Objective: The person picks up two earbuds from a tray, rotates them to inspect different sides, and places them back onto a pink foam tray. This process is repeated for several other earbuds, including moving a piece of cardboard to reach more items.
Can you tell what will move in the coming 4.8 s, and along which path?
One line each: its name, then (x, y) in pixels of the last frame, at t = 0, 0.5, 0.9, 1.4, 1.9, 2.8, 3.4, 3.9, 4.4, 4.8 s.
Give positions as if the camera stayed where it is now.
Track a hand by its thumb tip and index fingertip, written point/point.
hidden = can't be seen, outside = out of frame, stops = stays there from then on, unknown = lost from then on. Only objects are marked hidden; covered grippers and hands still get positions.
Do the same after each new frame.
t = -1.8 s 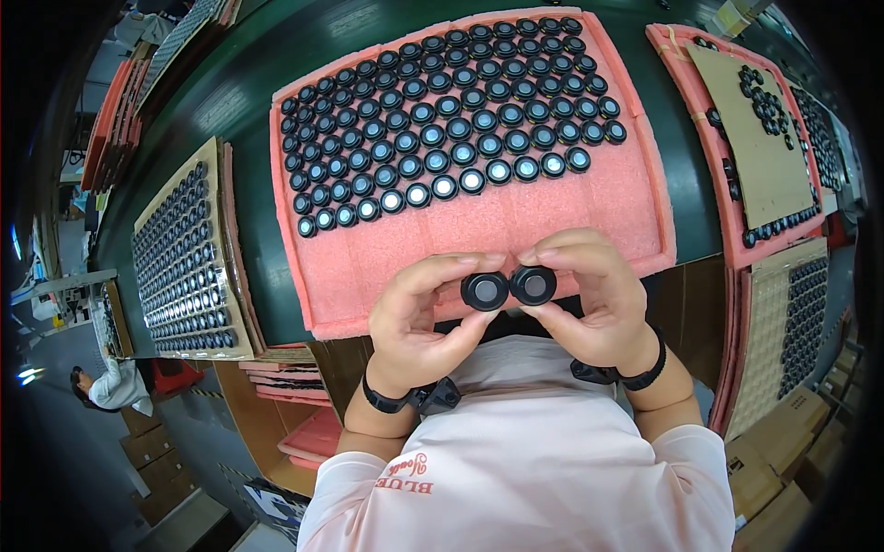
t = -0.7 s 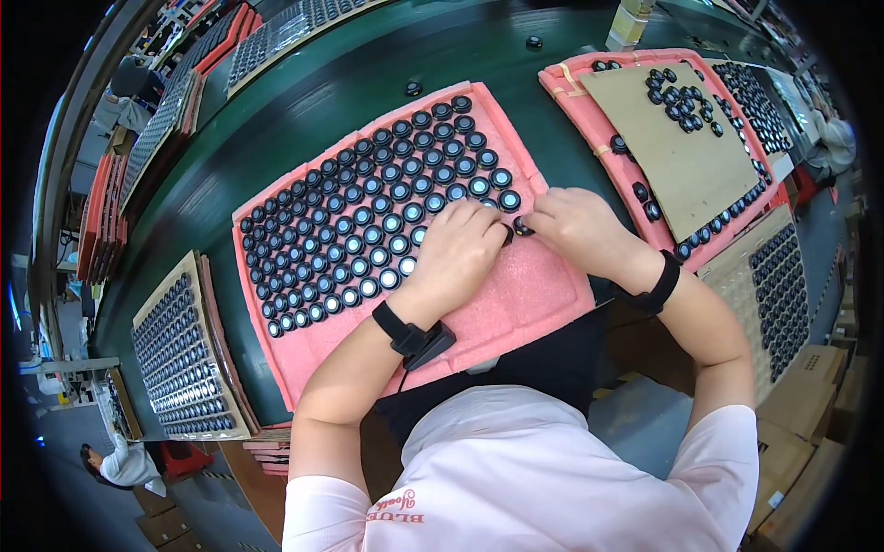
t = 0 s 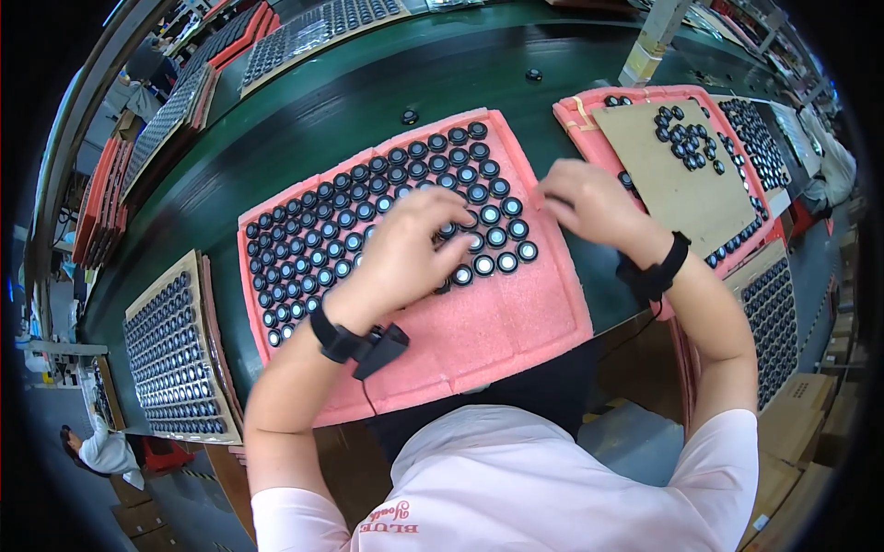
round black earbud device: (409, 117) (409, 117) (381, 125) (348, 135) (296, 278) (314, 273) (318, 279) (325, 281) (317, 278) (314, 277)
round black earbud device: (533, 75) (517, 75) (507, 73) (355, 174) (295, 272) (278, 251) (285, 255) stops
left hand: (466, 239)/(464, 222) (377, 127)/(372, 125) (388, 130)/(379, 125) (380, 152)/(375, 129) (350, 289)/(333, 262) (355, 303)/(330, 261) (360, 296)/(346, 266) (360, 304)/(350, 277) (363, 301)/(344, 272) (361, 302)/(333, 264)
right hand: (548, 204)/(543, 190) (519, 86)/(528, 76) (507, 81)/(518, 71) (443, 208)/(432, 170) (382, 285)/(368, 257) (390, 294)/(380, 252) (387, 289)/(375, 257) (391, 297)/(374, 271) (385, 301)/(371, 265) (386, 303)/(369, 265)

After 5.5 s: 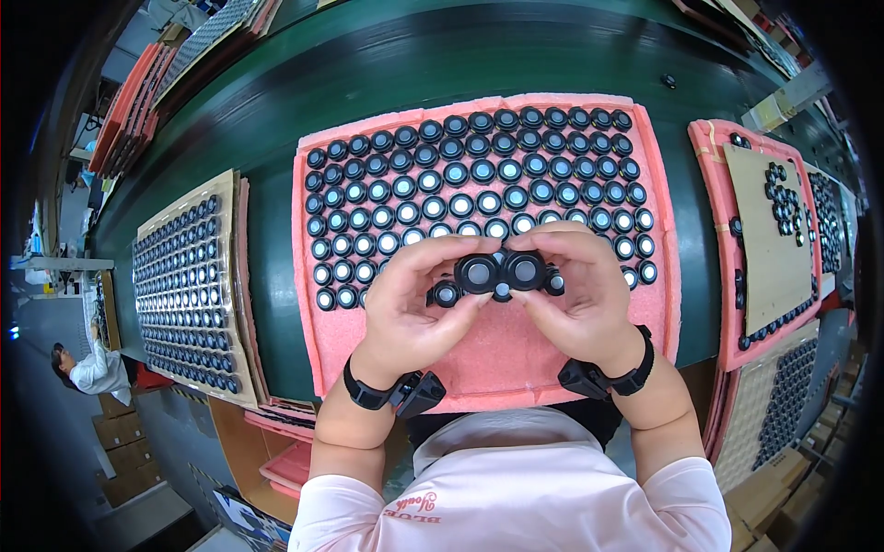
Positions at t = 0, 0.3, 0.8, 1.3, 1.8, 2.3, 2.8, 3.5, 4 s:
round black earbud device: (478, 273) (477, 274) (459, 262) (445, 257) (295, 292) (333, 338) (333, 327) stops
round black earbud device: (524, 270) (523, 270) (524, 255) (518, 254) (466, 299) (354, 342) (352, 325) stops
round black earbud device: (668, 81) (668, 81) (668, 81) (668, 81) (668, 81) (668, 81) (668, 81) (668, 81) (556, 65)
left hand: (484, 298)/(467, 242) (482, 297)/(473, 245) (471, 276)/(462, 236) (451, 258)/(449, 237) (307, 291)/(296, 273) (334, 344)/(330, 326) (340, 336)/(324, 325) (336, 337)/(320, 329) (325, 347)/(311, 340)
right hand: (521, 292)/(532, 239) (520, 292)/(528, 247) (516, 276)/(514, 237) (510, 269)/(507, 239) (473, 303)/(456, 279) (368, 336)/(359, 325) (371, 322)/(359, 312) (398, 221)/(393, 198) (556, 64)/(569, 59)

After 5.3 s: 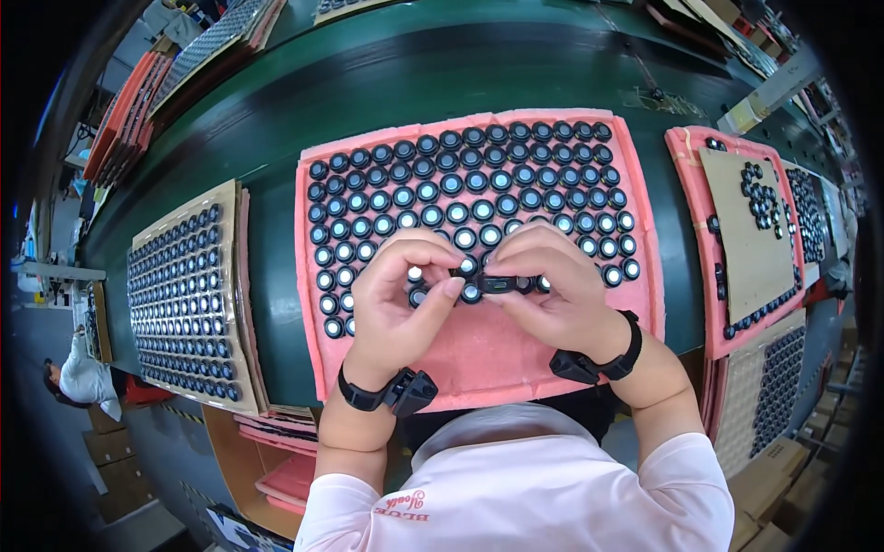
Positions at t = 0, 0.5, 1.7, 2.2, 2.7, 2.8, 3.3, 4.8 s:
round black earbud device: (499, 284) (489, 283) (492, 278) (483, 275) (484, 273) (484, 271) (438, 259) (383, 328)
left hand: (461, 280)/(451, 258) (487, 306)/(478, 255) (485, 301)/(478, 252) (472, 294)/(468, 247) (473, 293)/(470, 245) (474, 292)/(470, 244) (433, 274)/(423, 241) (422, 267)/(406, 237)
right hand: (492, 295)/(492, 269) (501, 280)/(486, 267) (490, 290)/(483, 262) (494, 295)/(489, 256) (495, 293)/(490, 255) (495, 293)/(490, 254) (495, 285)/(488, 254) (490, 266)/(482, 253)

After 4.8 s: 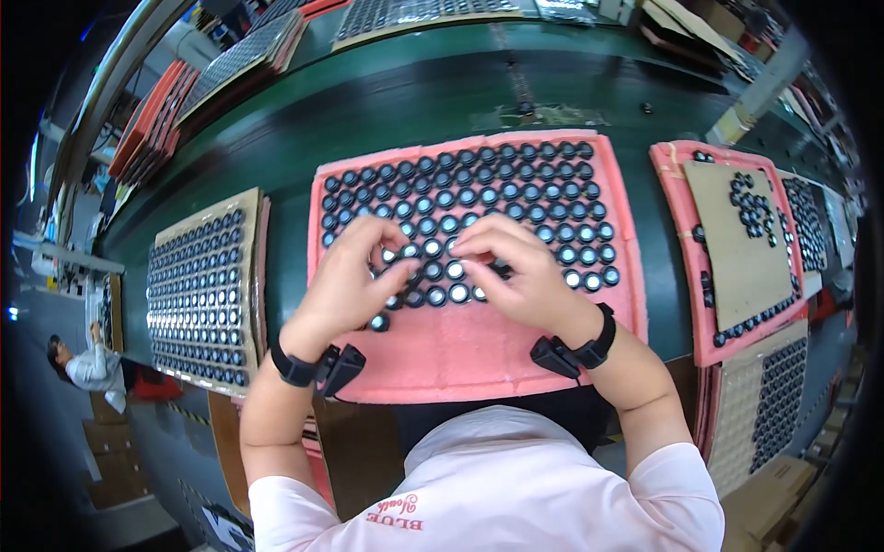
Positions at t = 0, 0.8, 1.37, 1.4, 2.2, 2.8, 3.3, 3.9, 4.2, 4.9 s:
round black earbud device: (525, 108) (525, 108) (493, 84) (494, 82) (434, 247) (450, 258) (452, 258) (452, 256) (454, 259) (452, 266)
round black earbud device: (645, 108) (633, 104) (613, 92) (611, 101) (489, 250) (481, 241) (477, 244) (478, 244) (479, 246) (487, 253)
left hand: (413, 266)/(400, 241) (488, 106)/(483, 101) (485, 115)/(477, 101) (486, 113)/(476, 98) (457, 271)/(451, 246) (456, 290)/(446, 248) (457, 293)/(439, 238) (458, 290)/(441, 241) (459, 290)/(449, 256) (462, 291)/(458, 263)
right hand: (470, 265)/(461, 253) (632, 109)/(630, 100) (609, 100)/(609, 89) (609, 106)/(609, 92) (495, 271)/(491, 247) (493, 283)/(495, 244) (492, 290)/(499, 242) (490, 291)/(503, 249) (491, 291)/(500, 260) (494, 287)/(492, 260)

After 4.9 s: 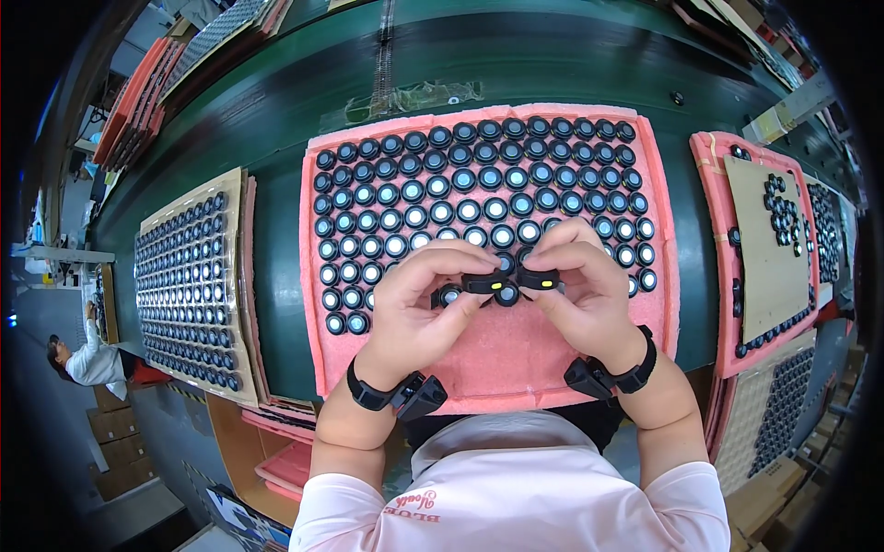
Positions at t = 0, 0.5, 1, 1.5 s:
round black earbud device: (483, 282) (482, 274) (487, 277) (462, 274)
left hand: (487, 300)/(485, 268) (494, 303)/(482, 250) (493, 305)/(474, 243) (469, 288)/(467, 244)
right hand: (526, 295)/(527, 266) (515, 300)/(519, 252) (522, 296)/(535, 241) (520, 301)/(524, 262)

